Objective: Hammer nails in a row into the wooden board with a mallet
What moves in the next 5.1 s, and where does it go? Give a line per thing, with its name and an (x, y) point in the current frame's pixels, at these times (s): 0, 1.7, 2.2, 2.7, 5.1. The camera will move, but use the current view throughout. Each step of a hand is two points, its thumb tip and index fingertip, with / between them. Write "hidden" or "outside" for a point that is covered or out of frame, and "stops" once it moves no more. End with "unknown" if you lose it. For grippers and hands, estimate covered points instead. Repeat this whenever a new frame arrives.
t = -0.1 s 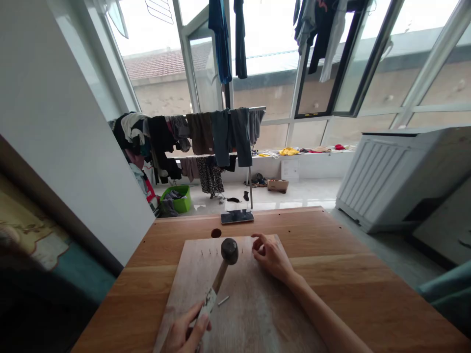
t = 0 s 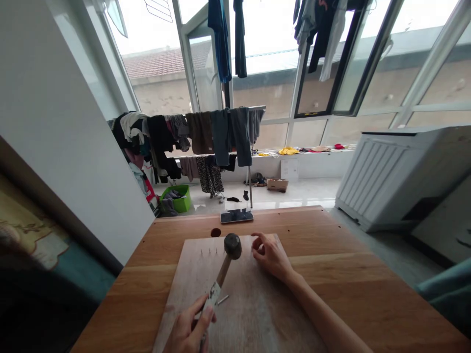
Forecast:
rubber mallet with white handle: (216, 288) hidden hidden (245, 275) (263, 298)
pale wooden board: (235, 297) (235, 297) (235, 297) (235, 297) (330, 291)
metal nail: (223, 299) (264, 247) (264, 248) (265, 250) (337, 243)
right hand: (255, 251)/(249, 238) (264, 250)/(261, 249) (266, 251)/(261, 243) (266, 251)/(261, 238) (422, 309)/(413, 297)

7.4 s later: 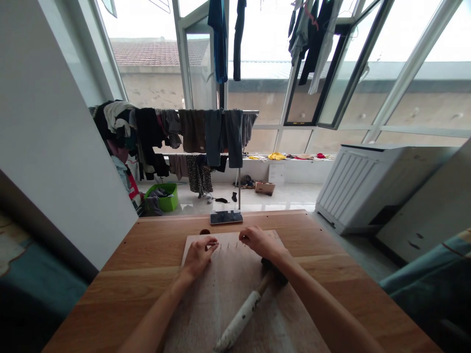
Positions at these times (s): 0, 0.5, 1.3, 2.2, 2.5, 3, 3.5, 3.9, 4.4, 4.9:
rubber mallet with white handle: (252, 302) (252, 302) (252, 302) (252, 302) (259, 312) (298, 307) (304, 307) (292, 312) (291, 310) (290, 306)
bunch of metal nails: hidden hidden (227, 259) (215, 270) (215, 270) (221, 264) (223, 266) (224, 268) (225, 270) (233, 282)
left hand: (218, 244)/(219, 243) (227, 243)/(230, 241) (219, 253)/(221, 255) (205, 348)/(211, 329) outside/(249, 349) (230, 289)/(226, 261) (253, 274)/(258, 262) (244, 274)/(250, 263) (212, 286)/(215, 279) (223, 282)/(230, 285)
right hand: (243, 241)/(238, 244) (237, 240)/(232, 242) (232, 256)/(224, 257) (294, 314)/(298, 323) (264, 302)/(263, 296) (290, 294)/(285, 285) (292, 294)/(291, 273) (282, 292)/(282, 269) (281, 292)/(277, 273) (281, 291)/(278, 272)

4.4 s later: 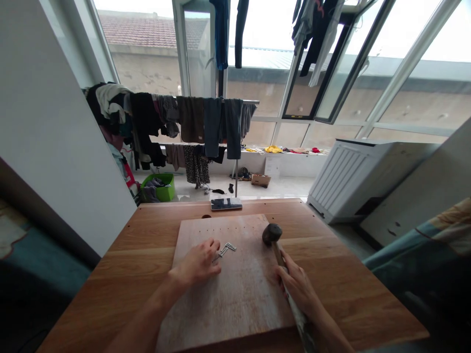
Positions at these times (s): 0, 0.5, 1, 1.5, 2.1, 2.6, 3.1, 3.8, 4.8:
rubber mallet with white handle: (286, 280) (284, 277) (283, 276) (283, 276) (283, 275) (282, 274) (282, 273) (281, 254) (280, 255)
bunch of metal nails: (227, 249) (235, 259) (236, 258) (237, 256) (246, 255) (246, 255) (245, 253) (242, 256) (242, 256)
left hand: (215, 262)/(218, 257) (225, 260)/(231, 261) (236, 257)/(241, 247) (228, 262)/(232, 256) (237, 260)/(241, 261) (239, 257)/(242, 261) (240, 257)/(241, 260) (252, 223)/(249, 220) (249, 227)/(252, 227)
right hand: (277, 266)/(273, 252) (277, 266)/(274, 251) (276, 266)/(275, 250) (276, 265)/(274, 250) (276, 264)/(273, 249) (275, 264)/(272, 250) (276, 264)/(274, 248) (267, 235)/(263, 229) (267, 235)/(263, 230)

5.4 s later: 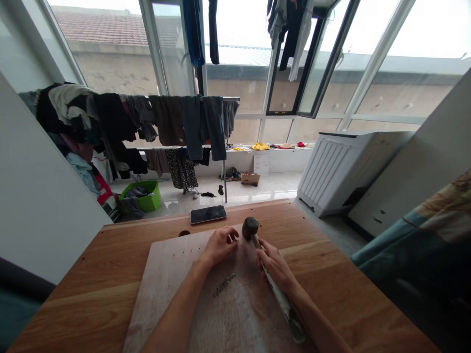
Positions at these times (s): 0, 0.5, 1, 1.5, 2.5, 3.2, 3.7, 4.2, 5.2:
left hand: (234, 242)/(239, 239) (238, 240)/(240, 240) (237, 240)/(239, 240) (237, 240)/(240, 240) (237, 240)/(240, 241) (235, 259)/(234, 254) (235, 278)/(233, 276) (230, 236)/(229, 237) (227, 241)/(230, 241)
right hand: (255, 250)/(249, 242) (251, 252)/(246, 244) (253, 246)/(249, 240) (251, 250)/(246, 245) (249, 252)/(244, 244) (253, 247)/(251, 244) (253, 246)/(251, 244) (252, 247)/(250, 245) (246, 248)/(241, 244)

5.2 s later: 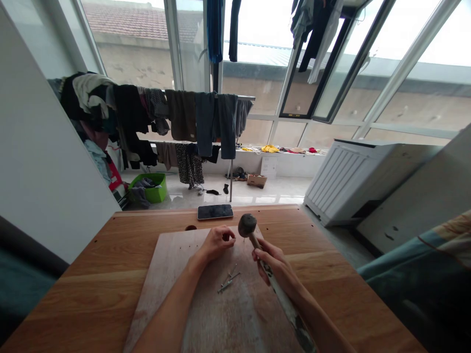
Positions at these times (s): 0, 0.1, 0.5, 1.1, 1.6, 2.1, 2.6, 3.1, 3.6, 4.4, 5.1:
rubber mallet with white handle: (272, 277) (267, 275) (263, 280) (261, 281) (266, 276) (266, 275) (265, 275) (266, 272) (263, 266) (267, 275) (262, 272)
left hand: (234, 240)/(236, 241) (234, 240)/(236, 241) (234, 240)/(236, 241) (233, 241)/(234, 243) (236, 246)/(231, 244) (229, 263)/(230, 264) (220, 244)/(224, 247) (225, 243)/(224, 246) stops
right hand: (254, 250)/(248, 244) (252, 249)/(245, 242) (250, 253)/(244, 241) (249, 256)/(243, 245) (256, 248)/(250, 245) (254, 250)/(250, 240) (255, 250)/(249, 239) (255, 247)/(249, 237) (255, 246)/(249, 236) (255, 246)/(252, 238) (249, 242)/(250, 240)

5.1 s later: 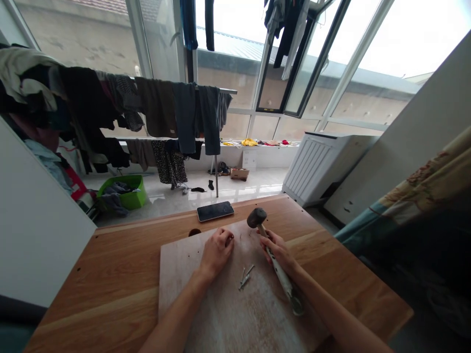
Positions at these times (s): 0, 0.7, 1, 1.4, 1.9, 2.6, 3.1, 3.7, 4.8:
rubber mallet with white handle: (275, 262) (275, 255) (265, 265) (265, 269) (265, 270) (266, 266) (266, 267) (259, 268) (268, 263)
left hand: (232, 240)/(235, 242) (231, 235)/(233, 235) (231, 235)/(234, 236) (230, 236)/(234, 237) (234, 242)/(234, 244) (237, 267)/(241, 269) (224, 233)/(224, 230) (223, 236)/(227, 230) (248, 276)/(244, 267)
right hand: (259, 236)/(257, 234) (262, 228)/(256, 227) (252, 240)/(248, 243) (249, 244)/(247, 249) (250, 243)/(248, 248) (254, 239)/(253, 246) (253, 240)/(253, 246) (246, 251)/(234, 237) (257, 239)/(250, 234)

